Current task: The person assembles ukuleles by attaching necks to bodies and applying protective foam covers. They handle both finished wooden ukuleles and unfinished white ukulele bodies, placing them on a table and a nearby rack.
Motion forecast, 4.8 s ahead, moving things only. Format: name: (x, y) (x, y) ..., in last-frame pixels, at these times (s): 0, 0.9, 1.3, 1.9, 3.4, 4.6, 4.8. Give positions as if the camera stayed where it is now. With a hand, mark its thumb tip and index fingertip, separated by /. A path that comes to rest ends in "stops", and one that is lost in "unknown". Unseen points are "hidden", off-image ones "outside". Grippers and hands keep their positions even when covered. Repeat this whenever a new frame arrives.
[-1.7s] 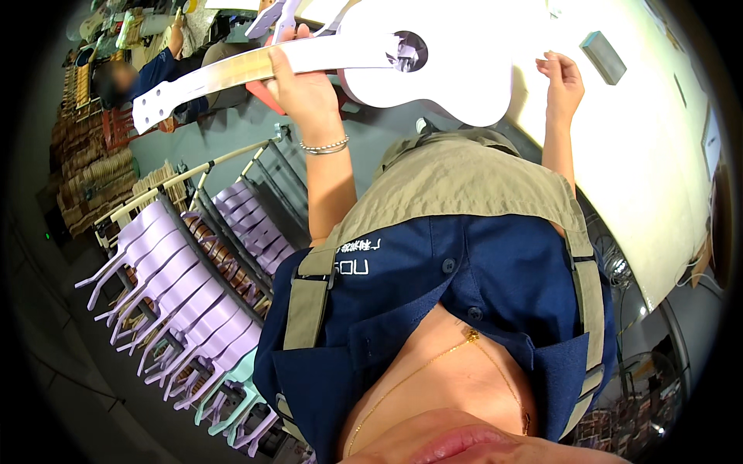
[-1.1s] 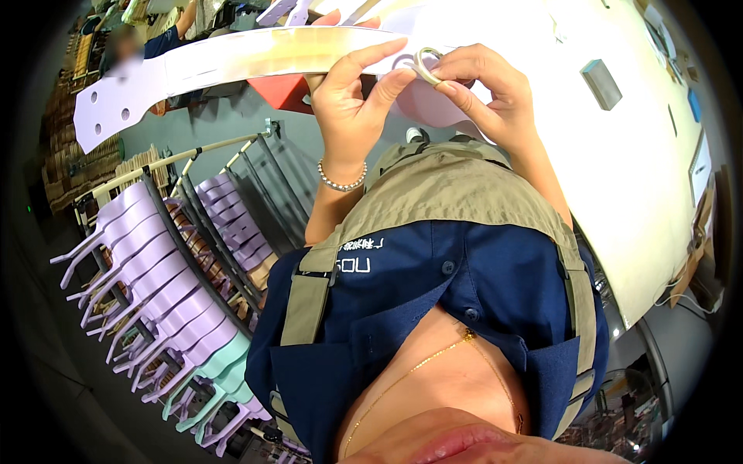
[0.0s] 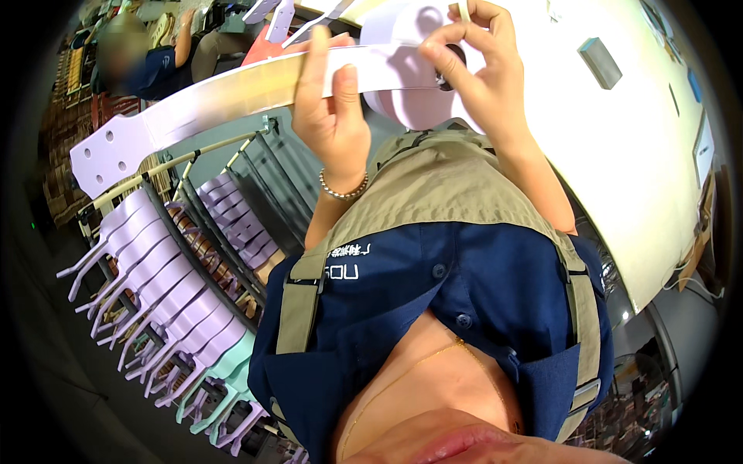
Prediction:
lilac ukulele: (401, 67) (393, 67) (412, 60) (400, 46) (431, 47) (398, 73) (390, 57)
small tape roll: (464, 10) (563, 71) (576, 83) (586, 102) stops
left hand: (357, 65)/(328, 38) (318, 62)/(277, 36) (304, 57)/(260, 38) (275, 40)/(227, 29) (328, 67)/outside (284, 86)/(300, 71) (264, 70)/(258, 65)
right hand: (429, 53)/(433, 49) (390, 31)/(420, 31) (570, 79)/(578, 71) (539, 65)/(506, 59) (483, 88)/(492, 69) (475, 103)/(510, 40) (481, 99)/(509, 58)

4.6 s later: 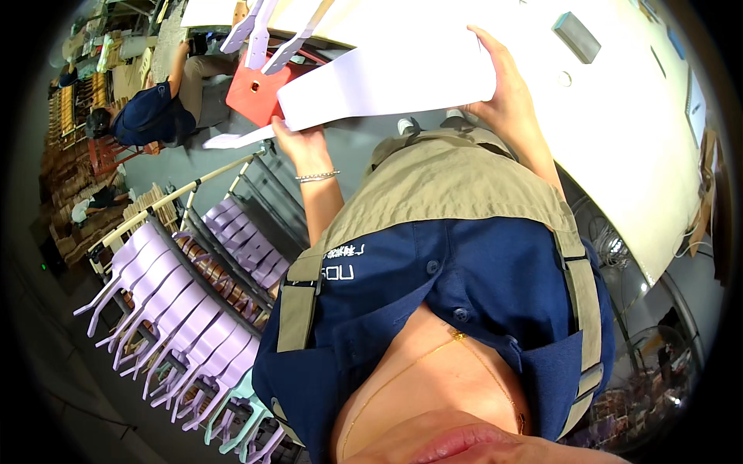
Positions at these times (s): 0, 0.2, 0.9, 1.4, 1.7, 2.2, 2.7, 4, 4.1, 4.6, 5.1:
lilac ukulele: (371, 84) (361, 70) (391, 22) (404, 25) (417, 9) outside outside (357, 27) (358, 26) (373, 24) (350, 43)
small tape roll: (565, 79) (565, 79) (565, 79) (564, 80) (549, 31) outside outside (530, 26) (534, 34) (548, 64) (555, 83)
left hand: (268, 111)/(281, 94) (242, 103)/(238, 97) (245, 38)/(248, 39) (261, 9)/(235, 19) outside (456, 13)/outside (452, 11)/outside (246, 32)/(204, 25) (248, 29)/(206, 22) (255, 21)/(206, 11) (234, 79)/(232, 83)
right hand: (450, 101)/(474, 31) (458, 96)/(480, 49) (469, 78)/(474, 37) (552, 75)/(565, 81) (544, 34)/(543, 30) (492, 25)/(496, 14) outside (510, 49)/(511, 50) (498, 45)/(499, 48) (480, 43)/(498, 22) (547, 88)/(555, 76)

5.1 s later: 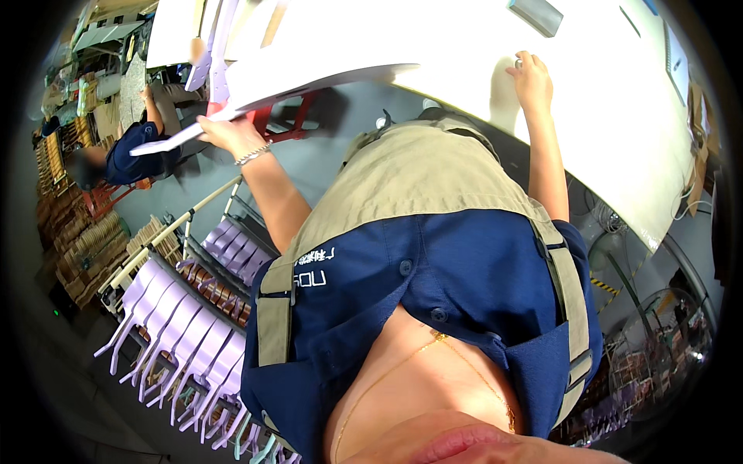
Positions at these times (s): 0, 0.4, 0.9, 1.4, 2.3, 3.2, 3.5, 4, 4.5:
lilac ukulele: (308, 58) (321, 84) (334, 80) (317, 73) (330, 54) (384, 32) (421, 21) (486, 25) (496, 40)
left hand: (203, 116)/(204, 118) (268, 118)/(276, 107) (249, 117)/(255, 104) (205, 101)/(190, 99) (199, 81)/(183, 74) outside outside outside (585, 37)/outside
right hand: (512, 69)/(520, 55) (395, 130)/(388, 34) (444, 71)/(439, 5) (426, 78)/(439, 33) (426, 80)/(458, 13) (431, 83)/(476, 12) (458, 56)/(492, 12) (493, 53)/(503, 34) (503, 67)/(507, 57)

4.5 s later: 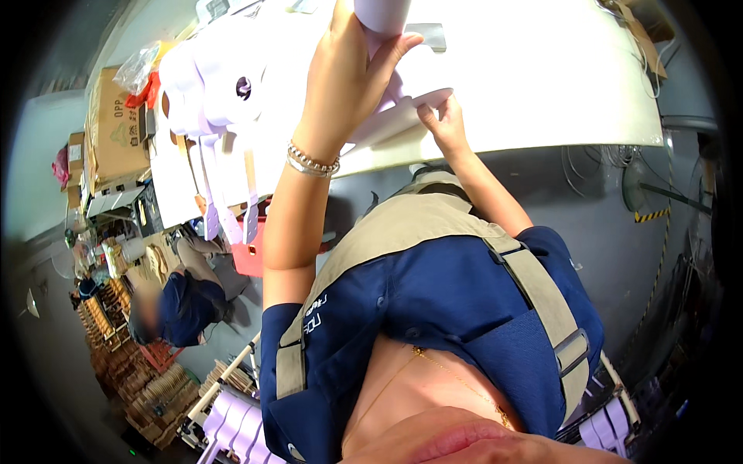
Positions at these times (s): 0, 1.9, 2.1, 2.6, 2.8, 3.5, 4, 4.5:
lilac ukulele: (389, 93) (305, 159) (306, 161) (316, 150) (307, 151) (306, 168) (295, 183) (296, 182)
left hand: (422, 40)/(392, 20) (224, 213)/(233, 196) (224, 218)/(230, 199) (233, 215)/(240, 199) (238, 218)/(244, 204) (226, 231)/(218, 208) (220, 208)/(196, 211) (242, 200)/(176, 244)
right hand: (417, 106)/(420, 95) (437, 101)/(396, 90) (439, 102)/(394, 86) (387, 89)/(382, 71) (412, 73)/(384, 76) (413, 104)/(407, 91) (412, 146)/(409, 129) (417, 149)/(416, 134)

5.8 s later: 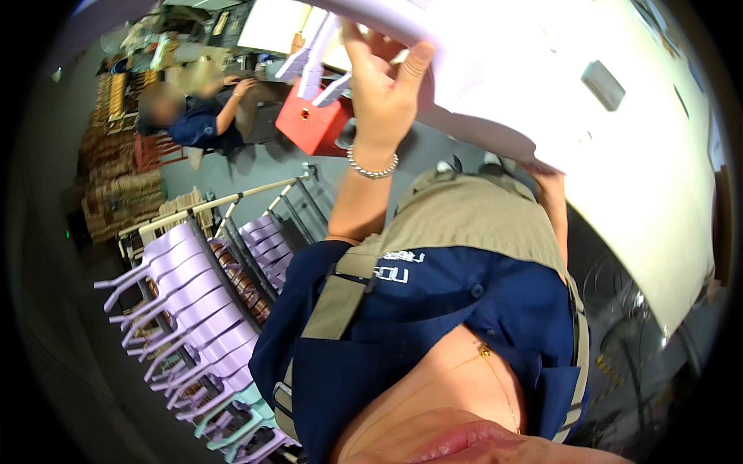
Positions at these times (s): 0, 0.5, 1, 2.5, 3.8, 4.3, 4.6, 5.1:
lilac ukulele: (470, 87) (477, 98) (505, 98) (298, 163) (421, 56) outside outside outside
left hand: (436, 45)/outside (431, 60)/(377, 12) (388, 50)/(408, 29) (294, 94)/(278, 85) (338, 120)/(320, 98) (296, 78)/(295, 71) (283, 3)/(271, 4) outside
right hand: (527, 167)/(531, 153) (580, 151)/(575, 130) (598, 135)/(575, 114) (515, 116)/(482, 136) (533, 91)/(528, 50) outside (451, 25)/(465, 7) (496, 50)/(510, 44)

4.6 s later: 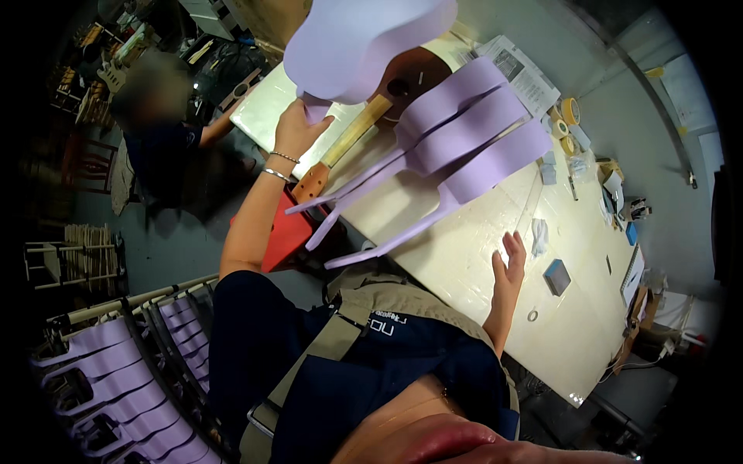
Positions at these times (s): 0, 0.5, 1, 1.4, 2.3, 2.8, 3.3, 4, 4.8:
lilac ukulele: (354, 41) (397, 67) (400, 69) (377, 58) (367, 23) stops
lilac ukulele: (485, 168) (485, 168) (485, 168) (485, 168) (485, 168) (485, 168) (485, 168) (485, 168) (460, 261)
brown wooden ukulele: (401, 87) (403, 82) (406, 77) (408, 73) (382, 50) stops
small white packet: hidden (259, 87) (259, 87) (259, 87) (229, 109) (249, 82) (572, 227) (609, 159) hidden
left hand: (333, 122)/(313, 108) (374, 126)/(353, 113) (377, 130)/(356, 114) (362, 104)/(358, 101) (236, 109)/(221, 112) (245, 89)/(240, 87) (475, 209)/(480, 196) (413, 216)/(421, 219) (364, 270)/(369, 255)
right hand: (496, 254)/(508, 235) (510, 271)/(516, 260) (518, 275)/(519, 266) (511, 278)/(510, 269) (500, 263)/(499, 256) (488, 258)/(488, 250) (492, 221)/(503, 207) (571, 141)/(576, 143) (523, 250)/(512, 232)

